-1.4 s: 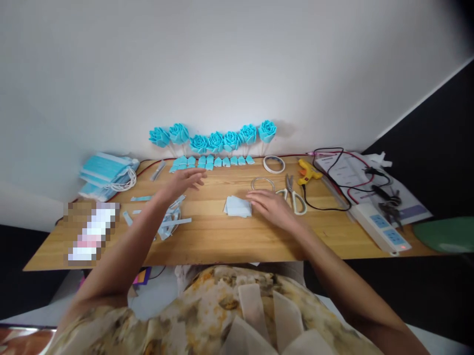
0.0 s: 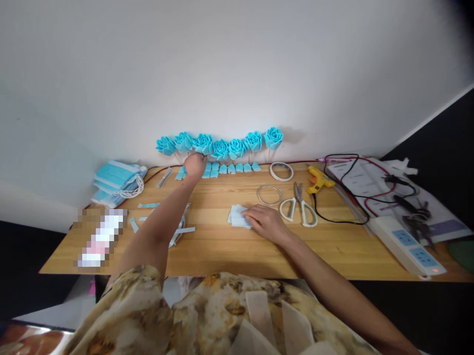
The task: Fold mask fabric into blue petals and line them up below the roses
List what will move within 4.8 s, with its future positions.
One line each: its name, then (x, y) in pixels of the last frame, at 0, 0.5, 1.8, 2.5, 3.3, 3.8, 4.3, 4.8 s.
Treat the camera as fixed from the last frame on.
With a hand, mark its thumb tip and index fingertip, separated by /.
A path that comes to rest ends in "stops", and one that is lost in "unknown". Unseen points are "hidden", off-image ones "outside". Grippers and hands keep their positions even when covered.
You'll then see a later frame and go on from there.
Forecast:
blue fabric rose on a stick: (254, 141) (254, 141) (254, 141) (254, 141) (254, 141) (254, 141) (253, 140) (265, 137)
blue fabric rose on a stick: (274, 137) (274, 137) (274, 137) (274, 137) (281, 136) (283, 136) stops
left hand: (205, 156)/(202, 161) (204, 154)/(202, 158) (203, 154)/(201, 158) (199, 165)/(201, 164) (228, 218)/(232, 221) stops
right hand: (247, 216)/(240, 216) (248, 214)/(242, 214) (249, 212)/(243, 212) (269, 190)/(260, 188) (275, 156)/(275, 159) (278, 158)/(279, 161) (254, 157)/(255, 159) (260, 152)/(261, 155)

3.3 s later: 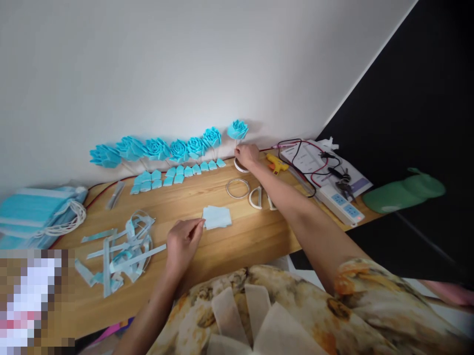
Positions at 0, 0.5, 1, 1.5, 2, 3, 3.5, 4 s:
blue fabric rose on a stick: (212, 137) (212, 137) (212, 137) (223, 133) stops
right hand: (236, 150)/(236, 153) (239, 151)/(240, 155) (216, 154)/(218, 156) (221, 148)/(223, 150) (224, 151)/(227, 153) (236, 145)/(238, 149) (239, 150)/(241, 153) (202, 161)/(203, 163)

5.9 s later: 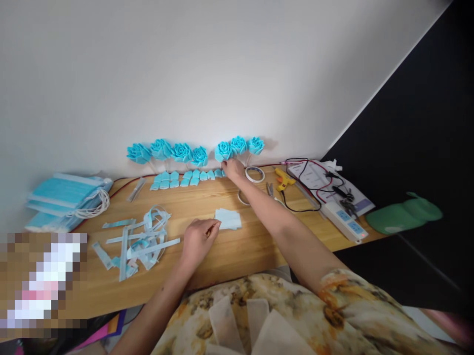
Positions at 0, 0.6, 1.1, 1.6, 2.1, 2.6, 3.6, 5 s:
blue fabric rose on a stick: (199, 156) (199, 156) (202, 153) (205, 150) (221, 149) (228, 182) (224, 184) (233, 184)
left hand: (216, 223)/(219, 227) (218, 224)/(221, 230) (219, 226)/(223, 231) (220, 226)/(224, 232) (219, 223)/(223, 229) (225, 190)/(219, 173) (222, 189)/(217, 190) (224, 191)/(219, 204)
right hand: (222, 161)/(226, 165) (206, 170)/(206, 172) (203, 164)/(207, 168) (204, 161)/(208, 165) (203, 163)/(201, 167) (212, 196)/(213, 197) (223, 190)/(221, 179) unknown

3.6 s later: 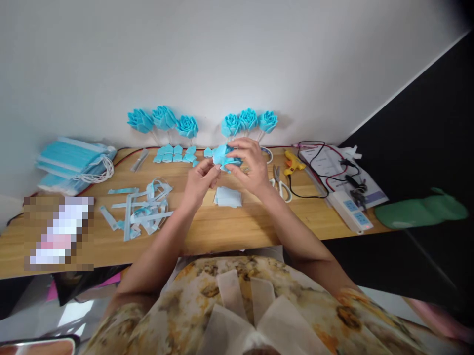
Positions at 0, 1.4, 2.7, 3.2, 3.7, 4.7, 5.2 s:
blue fabric rose on a stick: (227, 158) (234, 159) (236, 167) (227, 165) (234, 172) (196, 152) (211, 101)
left hand: (225, 164)/(220, 166) (227, 167)/(220, 180) (226, 173)/(222, 179) (223, 171)/(218, 178) (228, 172)/(221, 182) (205, 158)/(203, 162) (204, 118)/(206, 120)

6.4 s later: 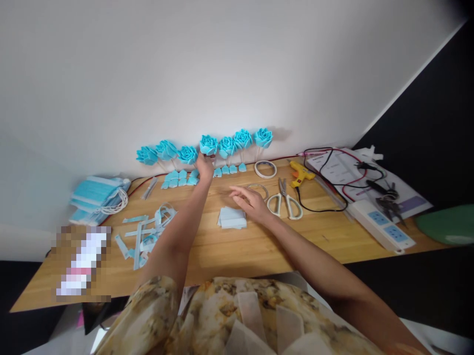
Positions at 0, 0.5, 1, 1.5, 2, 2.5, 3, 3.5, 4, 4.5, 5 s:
left hand: (208, 155)/(211, 149) (207, 158)/(211, 155) (210, 158)/(212, 158) (204, 173)/(207, 167) (196, 165)/(182, 156) (197, 162)/(187, 152) (179, 176)/(180, 175) (176, 164)/(176, 163) (177, 163)/(178, 165) (175, 170)/(175, 166) (170, 163)/(171, 153)
right hand: (234, 197)/(227, 189) (233, 198)/(227, 191) (233, 198)/(227, 192) (234, 197)/(228, 192) (234, 199)/(228, 195) (235, 199)/(228, 196) stops

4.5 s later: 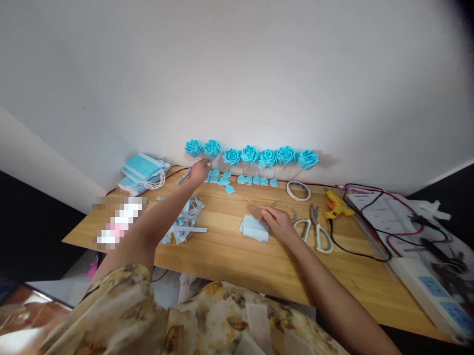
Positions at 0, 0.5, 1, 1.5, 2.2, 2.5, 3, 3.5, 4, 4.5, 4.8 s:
left hand: (209, 167)/(210, 163) (209, 159)/(213, 151) (180, 149)/(180, 143) (194, 151)/(189, 140) (197, 149)/(192, 142) (190, 151)/(187, 142) (184, 151)/(184, 147) (197, 163)/(199, 163) (199, 160)/(199, 163) (200, 160)/(199, 162) (180, 160)/(182, 152)

